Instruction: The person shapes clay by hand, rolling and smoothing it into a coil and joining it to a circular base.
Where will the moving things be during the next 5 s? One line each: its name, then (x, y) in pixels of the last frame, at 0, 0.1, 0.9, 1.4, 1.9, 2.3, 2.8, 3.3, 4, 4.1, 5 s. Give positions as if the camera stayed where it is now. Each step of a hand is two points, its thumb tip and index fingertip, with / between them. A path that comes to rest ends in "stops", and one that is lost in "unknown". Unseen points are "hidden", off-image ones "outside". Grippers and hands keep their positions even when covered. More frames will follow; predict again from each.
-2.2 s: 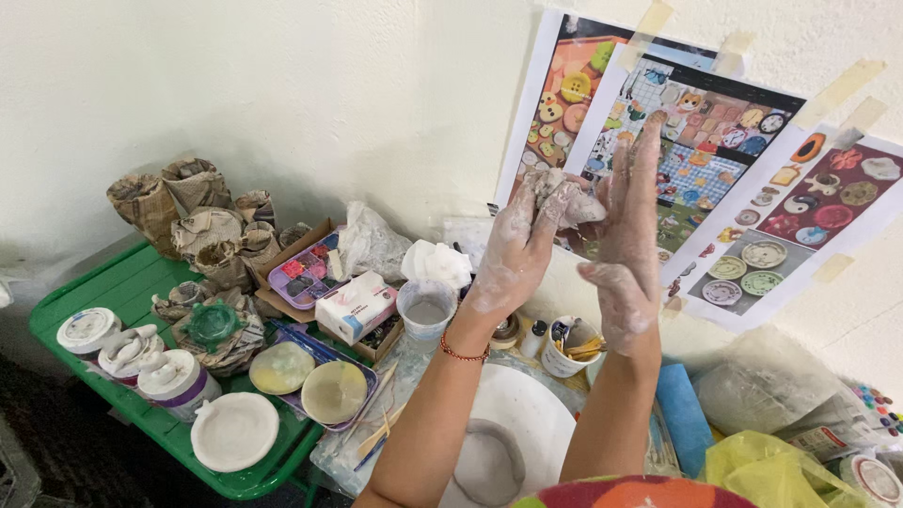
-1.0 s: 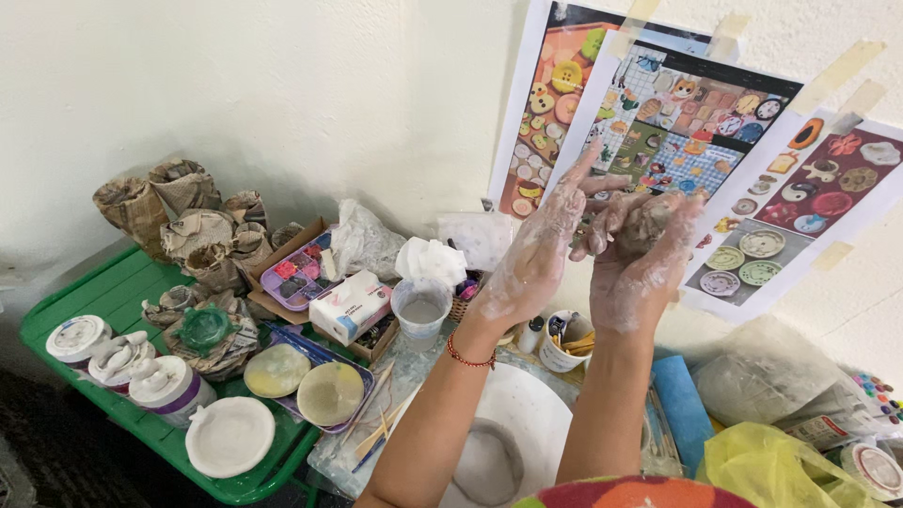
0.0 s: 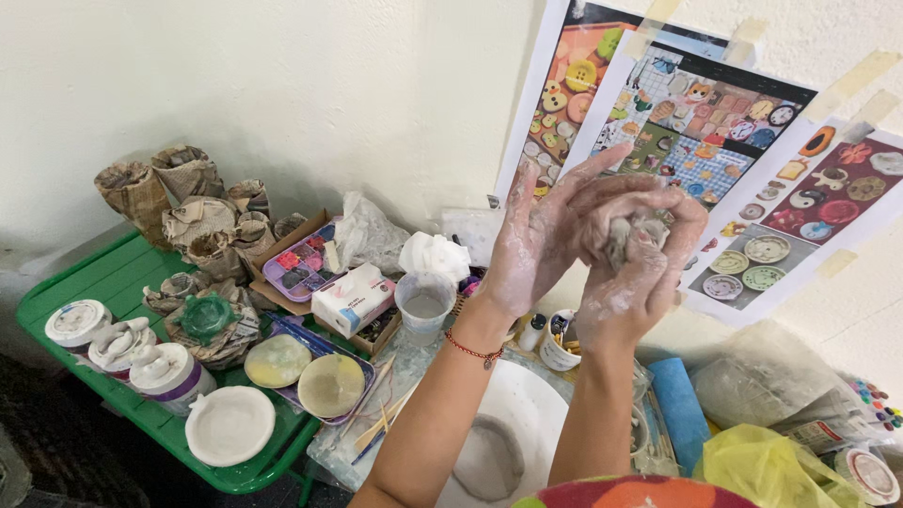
lump of grey clay: (638, 237) (600, 229) (524, 215) (577, 187) (571, 207) (569, 178) (585, 188) (561, 173) (562, 169) (566, 174) (605, 192)
left hand: (521, 164)/(625, 158) (539, 171)/(624, 154) (480, 155)/(495, 227) (558, 175)/(579, 149) (550, 169)/(594, 200) (575, 190)/(562, 139) (587, 193)/(587, 160) (554, 174)/(557, 148) (555, 175)/(551, 144) (557, 176)/(553, 147) (593, 195)/(607, 173)
right hand: (650, 223)/(647, 199) (606, 217)/(627, 175) (681, 220)/(622, 255) (678, 212)/(624, 247) (723, 253)/(654, 275) (677, 205)/(625, 248) (718, 243)/(644, 270) (626, 204)/(604, 211) (623, 206)/(615, 176) (610, 206)/(622, 170) (606, 205)/(625, 216)

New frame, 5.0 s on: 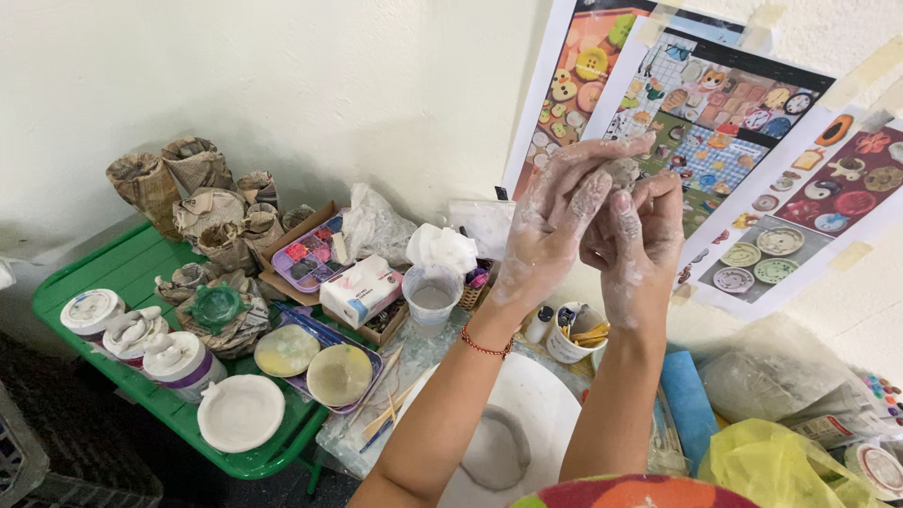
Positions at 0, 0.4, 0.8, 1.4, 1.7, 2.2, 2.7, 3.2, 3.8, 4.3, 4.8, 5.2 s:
lump of grey clay: (617, 181) (591, 187) (589, 193) (614, 193) (618, 209) (578, 228) (551, 224) (613, 226) (636, 220) (641, 208) (615, 203) (620, 203)
left hand: (605, 183)/(619, 162) (583, 176)/(600, 173) (578, 171)/(595, 179) (610, 209)/(627, 158) (603, 242)/(626, 173) (563, 193)/(616, 211) (510, 185)/(554, 229) (581, 194)/(657, 190) (599, 196)/(649, 145) (614, 220)/(631, 183) (595, 210)/(608, 192) (606, 206)/(630, 208)
right hand: (617, 195)/(636, 206) (591, 198)/(597, 175) (591, 196)/(585, 169) (641, 194)/(589, 209) (624, 198)/(601, 201) (597, 213)/(575, 218) (525, 224)/(536, 200) (585, 196)/(567, 223) (628, 209)/(609, 227) (708, 234)/(668, 138) (619, 203)/(593, 164) (626, 189)/(607, 165)

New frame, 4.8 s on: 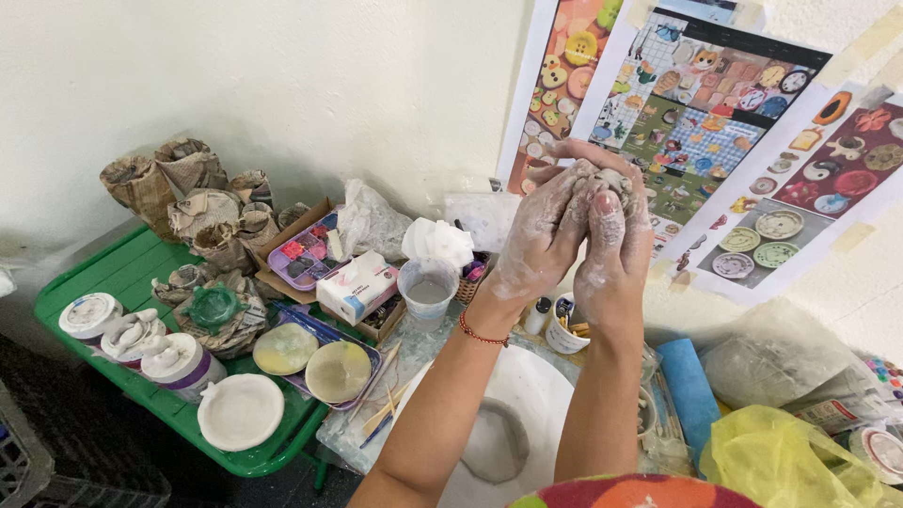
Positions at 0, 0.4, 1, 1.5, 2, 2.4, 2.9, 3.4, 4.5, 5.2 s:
lump of grey clay: (601, 189) (606, 190) (619, 205) (596, 195) (620, 206) (587, 197) (599, 200) (643, 223) (565, 217) (546, 257)
left hand: (583, 197)/(596, 179) (593, 193)/(618, 194) (596, 222)/(608, 196) (575, 191)/(602, 183) (600, 204)/(608, 190) (579, 198)/(608, 207) (610, 208)/(620, 219) (586, 226)/(593, 190) (517, 164)/(595, 114) (477, 163)/(544, 69)
right hand: (602, 189)/(576, 150) (610, 174)/(592, 151) (655, 201)/(584, 154) (606, 186)/(575, 171) (684, 182)/(584, 155) (601, 203)/(587, 124) (614, 213)/(610, 123) (680, 223)/(632, 202) (633, 140)/(649, 75) (629, 176)/(674, 70)

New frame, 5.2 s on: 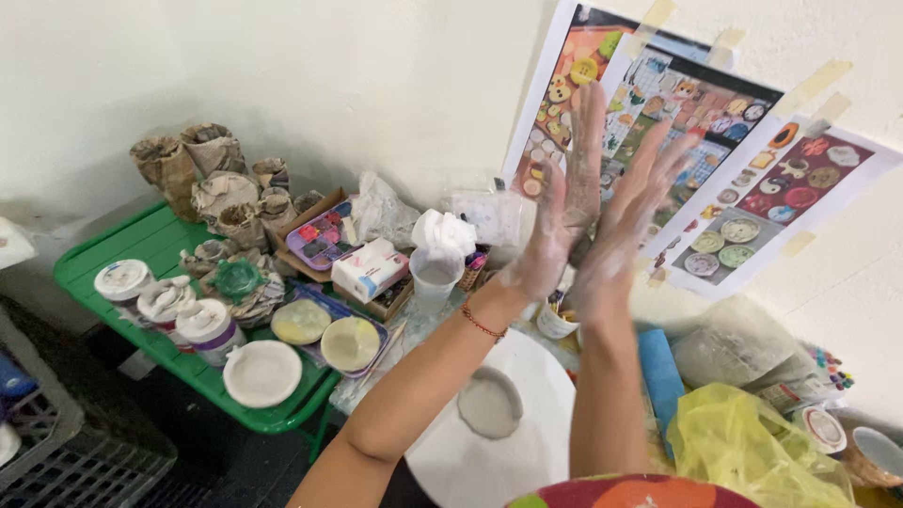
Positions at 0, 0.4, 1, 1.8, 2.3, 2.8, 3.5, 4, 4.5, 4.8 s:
lump of grey clay: (580, 246) (545, 289) (507, 336) (521, 418) (541, 442) (506, 460) (534, 480) (516, 479) (517, 463) (521, 456)
left hand: (539, 168)/(588, 97) (475, 209)/(545, 156) (506, 281)/(540, 255) (507, 395)/(522, 418) (501, 424)/(507, 435) (506, 461)/(518, 436) (512, 507)/(518, 469) (520, 486)/(514, 468) (497, 469)/(510, 451) (504, 461)/(517, 434)
right hand: (657, 188)/(689, 109) (576, 188)/(636, 123) (582, 259)/(573, 215) (534, 424)/(543, 398) (524, 425)/(526, 411) (494, 477)/(514, 396) (533, 485)/(534, 456) (518, 494)/(531, 449) (514, 472)/(521, 467) (515, 469)/(529, 458)

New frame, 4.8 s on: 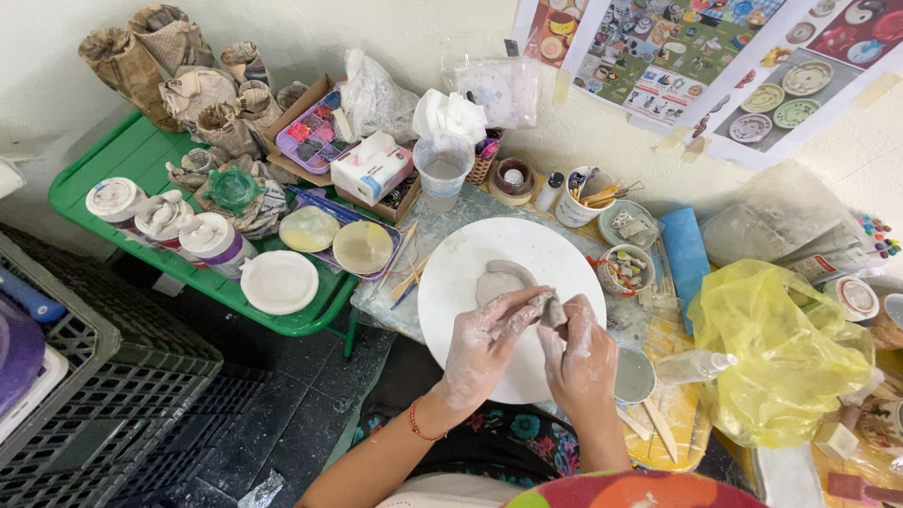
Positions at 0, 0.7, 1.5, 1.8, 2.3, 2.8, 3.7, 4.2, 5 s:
lump of grey clay: (552, 310) (564, 339) (550, 346) (566, 337) (550, 303) (560, 322) (575, 345) (569, 355) (570, 352)
left hand: (535, 314)/(547, 289) (547, 329)/(551, 332) (535, 341)/(545, 340) (564, 355)/(545, 345) (495, 267)/(528, 265) (490, 267)/(571, 251) (565, 339)/(557, 336) (556, 336)/(553, 332) (569, 351)/(558, 346)
right hand: (545, 323)/(559, 313) (587, 344)/(564, 341) (575, 338)/(561, 341) (584, 340)/(550, 333) (576, 304)/(555, 288) (520, 341)/(563, 305) (601, 352)/(565, 327) (575, 369)/(557, 344) (575, 364)/(564, 339)

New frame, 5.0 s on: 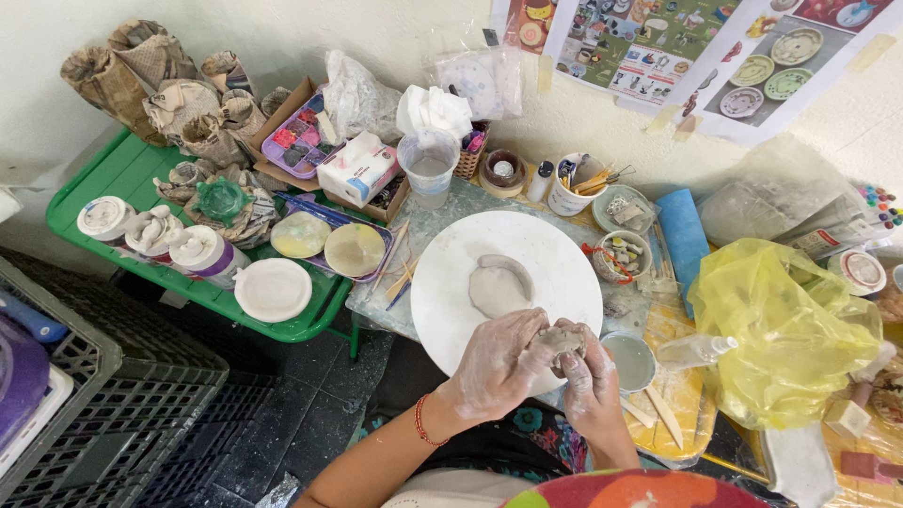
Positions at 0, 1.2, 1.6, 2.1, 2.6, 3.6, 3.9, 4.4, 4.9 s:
lump of grey clay: (559, 343) (558, 317) (552, 332) (552, 311) (568, 318) (544, 340) (551, 329) (542, 340) (560, 340)
left hand: (553, 343)/(543, 338) (551, 342)/(535, 316) (547, 350)/(548, 345) (542, 331)/(545, 302) (544, 331)/(547, 265) (540, 334)/(566, 319) (539, 316)/(570, 309) (543, 334)/(573, 297) (562, 332)/(585, 284)
right hand: (566, 355)/(555, 329) (583, 327)/(563, 306) (565, 342)/(559, 325) (568, 314)/(560, 305) (542, 322)/(550, 311) (552, 358)/(537, 324) (572, 352)/(528, 320) (546, 344)/(544, 304) (568, 324)/(549, 295)

